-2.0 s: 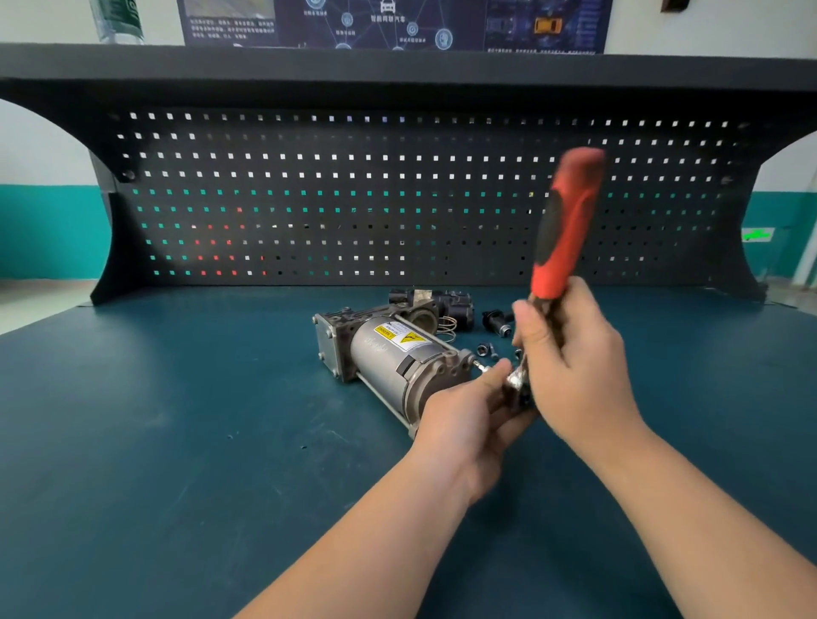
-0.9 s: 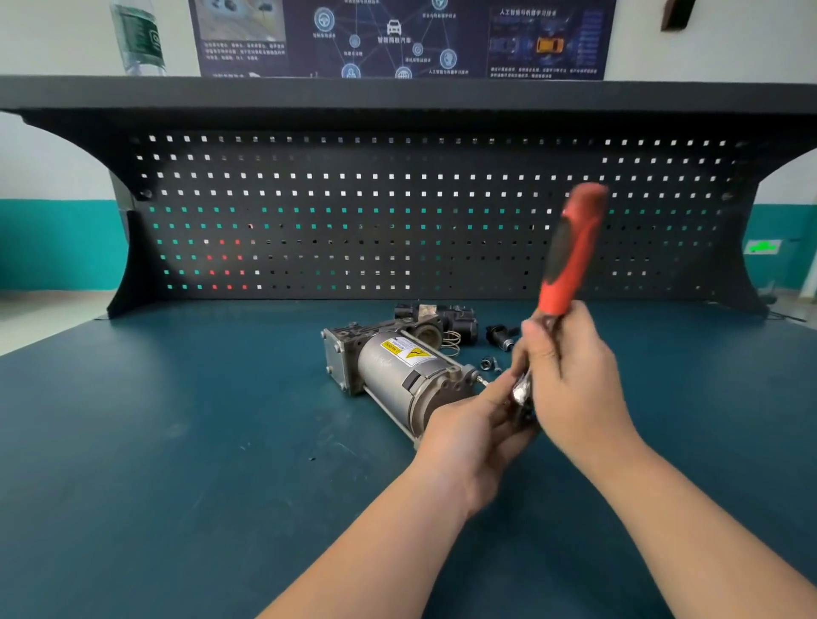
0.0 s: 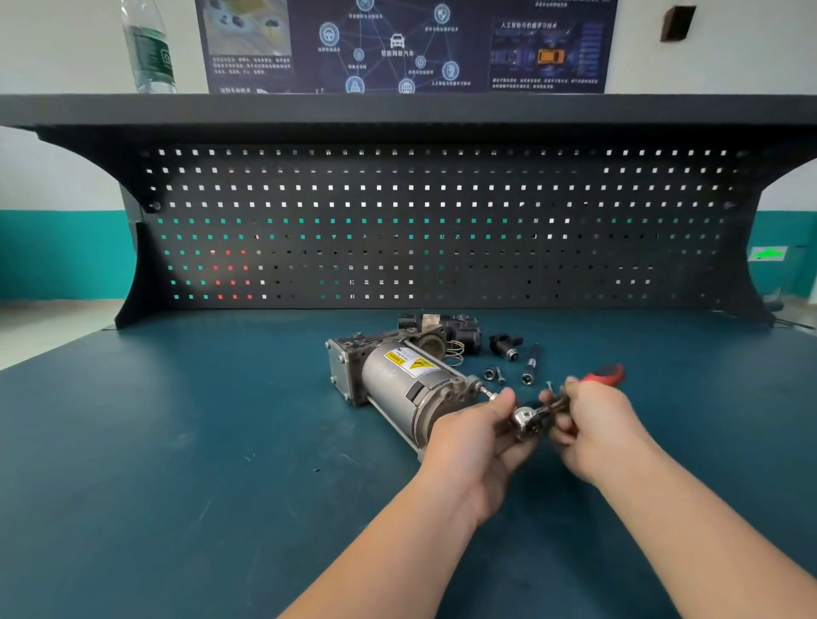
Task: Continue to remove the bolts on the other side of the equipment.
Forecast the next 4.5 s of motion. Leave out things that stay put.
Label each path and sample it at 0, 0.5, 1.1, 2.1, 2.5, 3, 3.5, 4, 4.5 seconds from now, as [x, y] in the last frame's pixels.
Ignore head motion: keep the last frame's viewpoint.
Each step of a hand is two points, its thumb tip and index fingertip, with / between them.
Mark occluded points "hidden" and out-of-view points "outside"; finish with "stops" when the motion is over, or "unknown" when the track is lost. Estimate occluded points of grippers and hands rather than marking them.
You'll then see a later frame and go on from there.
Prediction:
ratchet wrench with red handle: [568, 398] [575, 376] [578, 372] [542, 326] [557, 320] [581, 336] [573, 367] [566, 395] [582, 344]
right hand: [569, 368]/[563, 376] [576, 357]/[565, 369] [576, 351]/[565, 365] [521, 336]/[522, 355] [534, 326]/[529, 345] [563, 326]/[553, 346] [566, 350]/[556, 364] [563, 372]/[556, 380] [571, 334]/[563, 354]

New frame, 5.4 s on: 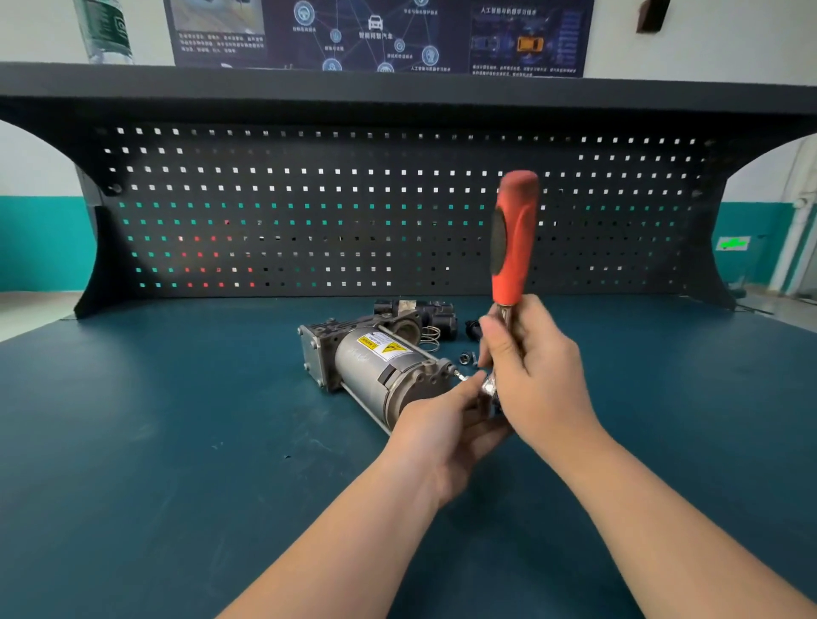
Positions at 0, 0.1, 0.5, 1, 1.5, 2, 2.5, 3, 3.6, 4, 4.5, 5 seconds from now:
ratchet wrench with red handle: [506, 300] [537, 300] [509, 300] [536, 293] [549, 313] [550, 311] [536, 362] [538, 357] [545, 344] [542, 362] [498, 300] [538, 293]
right hand: [484, 314]/[486, 331] [513, 301]/[508, 326] [487, 313]/[491, 330] [512, 296]/[510, 320] [536, 304]/[523, 325] [531, 304]/[523, 323] [533, 339]/[526, 349] [533, 333]/[525, 349] [536, 329]/[529, 344] [539, 340]/[533, 353] [477, 317]/[486, 335] [515, 297]/[511, 321]

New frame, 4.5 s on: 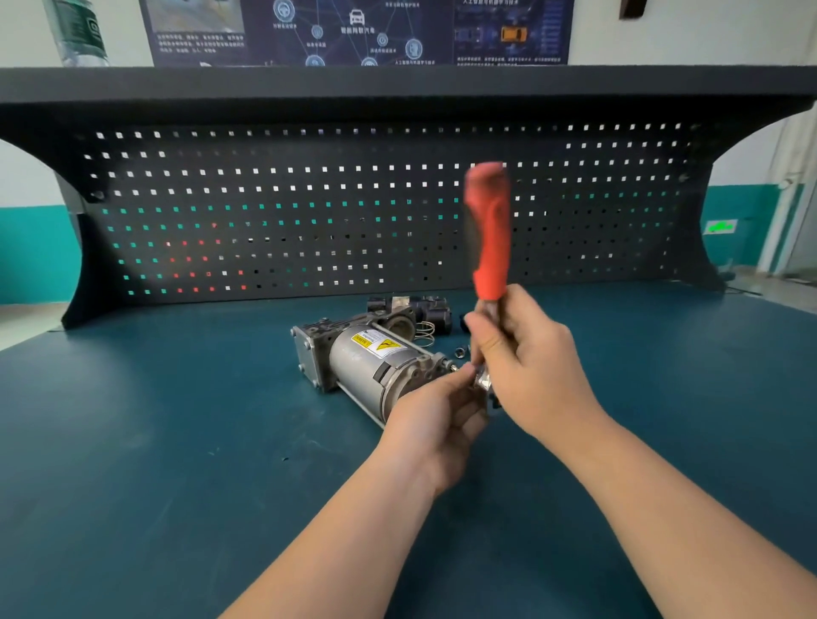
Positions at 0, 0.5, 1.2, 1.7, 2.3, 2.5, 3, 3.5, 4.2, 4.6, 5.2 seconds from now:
ratchet wrench with red handle: [489, 292] [529, 283] [492, 285] [490, 288] [515, 283] [510, 287] [473, 291] [528, 283] [509, 284] [523, 281] [498, 291]
left hand: [482, 371]/[492, 369] [489, 363]/[502, 380] [489, 375]/[503, 376] [494, 373]/[510, 374] [493, 367]/[508, 368] [488, 374]/[503, 374] [495, 369]/[513, 371] [491, 364]/[507, 369] [495, 367]/[506, 373] [490, 369]/[507, 370] [461, 352]/[484, 357]
right hand: [469, 310]/[479, 328] [506, 288]/[503, 312] [472, 301]/[479, 324] [474, 306]/[482, 324] [492, 292]/[492, 311] [486, 296]/[487, 318] [462, 314]/[469, 327] [505, 286]/[503, 307] [492, 294]/[492, 319] [501, 292]/[500, 316] [477, 305]/[481, 324]

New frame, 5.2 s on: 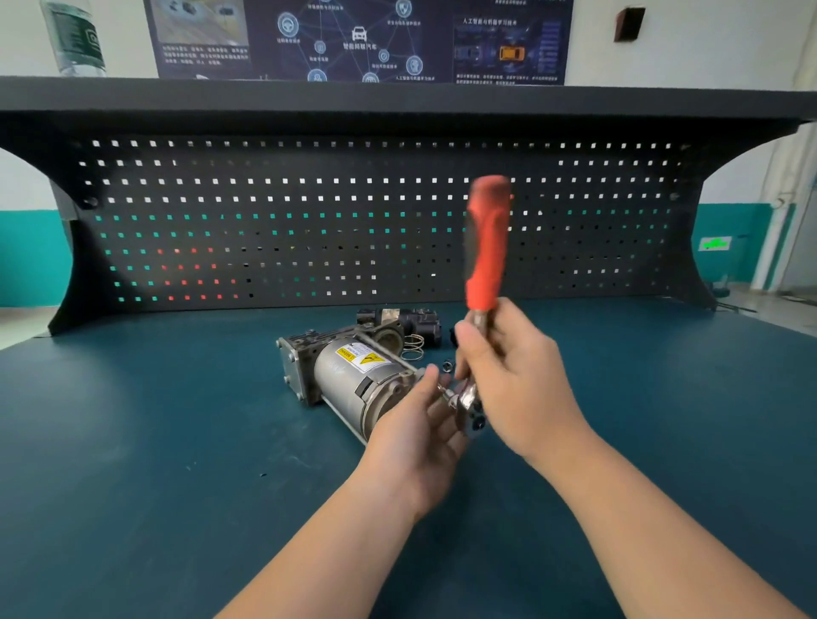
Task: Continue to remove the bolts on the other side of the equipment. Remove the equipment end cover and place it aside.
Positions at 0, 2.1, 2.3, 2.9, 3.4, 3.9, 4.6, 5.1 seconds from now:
ratchet wrench with red handle: [480, 308] [632, 372] [612, 371] [604, 374] [549, 374] [568, 409] [568, 424] [568, 424]
silver compressor motor assembly: [352, 379] [352, 379] [352, 379] [352, 379] [353, 389] [315, 422] [330, 417] [303, 429]
long steel bolt: [397, 359] hidden [481, 342] [487, 343] [481, 359] stops
left hand: [446, 368]/[469, 373] [492, 364]/[486, 368] [478, 381]/[474, 377] [488, 380]/[485, 375] [391, 360]/[397, 367] [455, 427]/[402, 380] [362, 467]/[366, 383] [339, 475]/[360, 404]
right hand: [459, 322]/[463, 340] [623, 341]/[631, 363] [587, 340]/[598, 364] [575, 354]/[589, 370] [515, 315]/[525, 374] [560, 395]/[568, 400] [377, 448]/[390, 358] [368, 480]/[379, 379]

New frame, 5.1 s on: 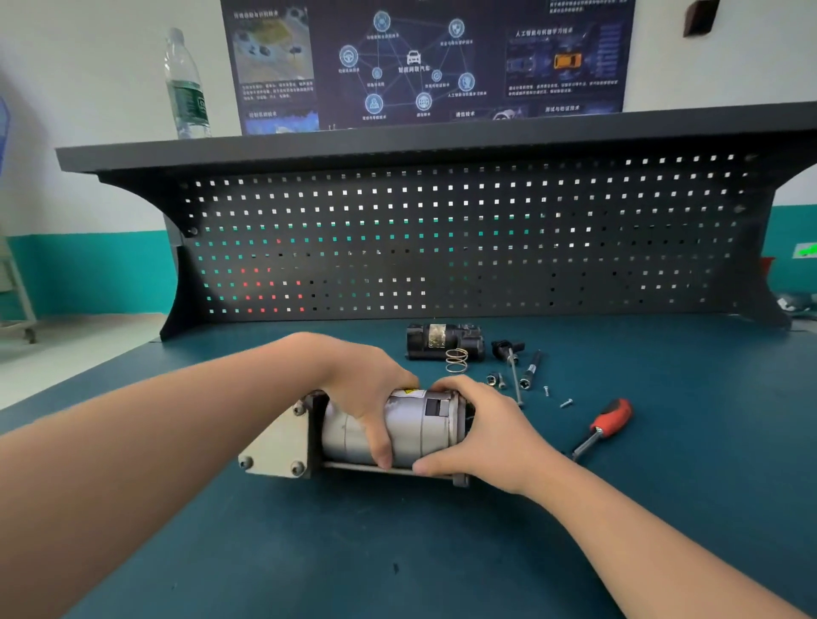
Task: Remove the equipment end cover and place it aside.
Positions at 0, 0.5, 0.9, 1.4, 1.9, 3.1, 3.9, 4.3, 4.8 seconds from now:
ratchet wrench with red handle: [591, 439] [591, 439] [591, 439] [591, 439] [591, 439] [591, 439] [585, 446] [548, 363] [532, 363]
silver compressor motor assembly: [361, 428] [363, 407] [383, 403] [407, 395] [406, 385] [393, 406] [389, 397] stops
left hand: [391, 466]/[408, 410] [353, 477]/[388, 356] [352, 431]/[418, 345] [387, 406]/[427, 334] [388, 341]/[432, 364] [409, 354]/[407, 370] [394, 375]/[415, 363] [472, 394]/[485, 413] [476, 417]/[493, 428]
right hand: [413, 472]/[425, 389] [410, 435]/[430, 375] [426, 411]/[446, 394] [442, 388]/[459, 398] [439, 382]/[448, 401] [445, 376]/[367, 464] [579, 441]/[580, 449] [537, 356]/[538, 372] [520, 352]/[527, 374]

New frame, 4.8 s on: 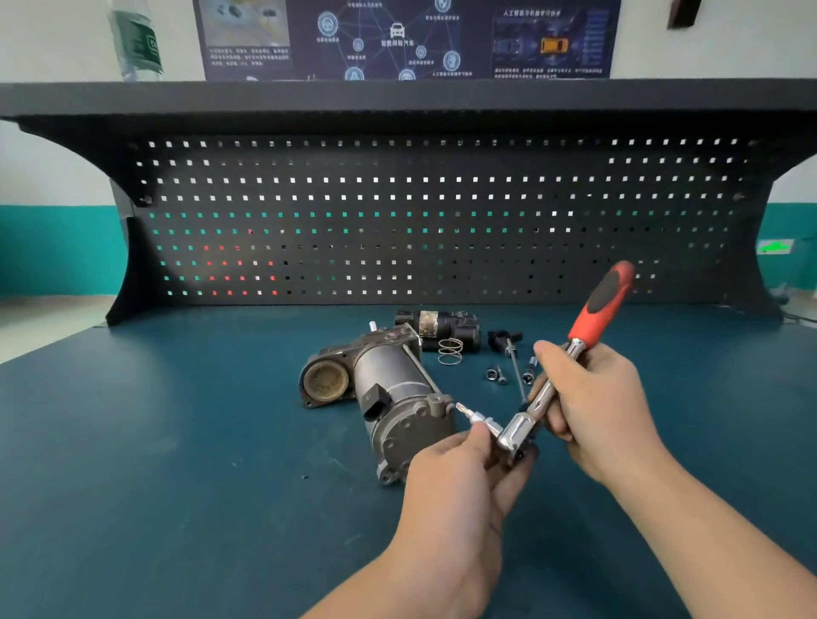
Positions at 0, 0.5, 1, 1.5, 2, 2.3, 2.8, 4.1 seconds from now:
ratchet wrench with red handle: [567, 359] [558, 365] [562, 366] [547, 425] [570, 345] [530, 337] [565, 357] [590, 335]
left hand: [489, 423]/[513, 437] [482, 436]/[500, 441] [482, 434]/[489, 433] [480, 415]/[502, 434] [489, 416]/[500, 420] [500, 403]/[509, 418] [502, 406]/[513, 422] [529, 399]/[533, 404]
right hand: [538, 345]/[547, 370] [532, 353]/[539, 377] [539, 352]/[538, 373] [534, 406]/[540, 416] [547, 321]/[544, 346] [497, 338]/[501, 339] [550, 336]/[549, 361] [569, 327]/[574, 347]

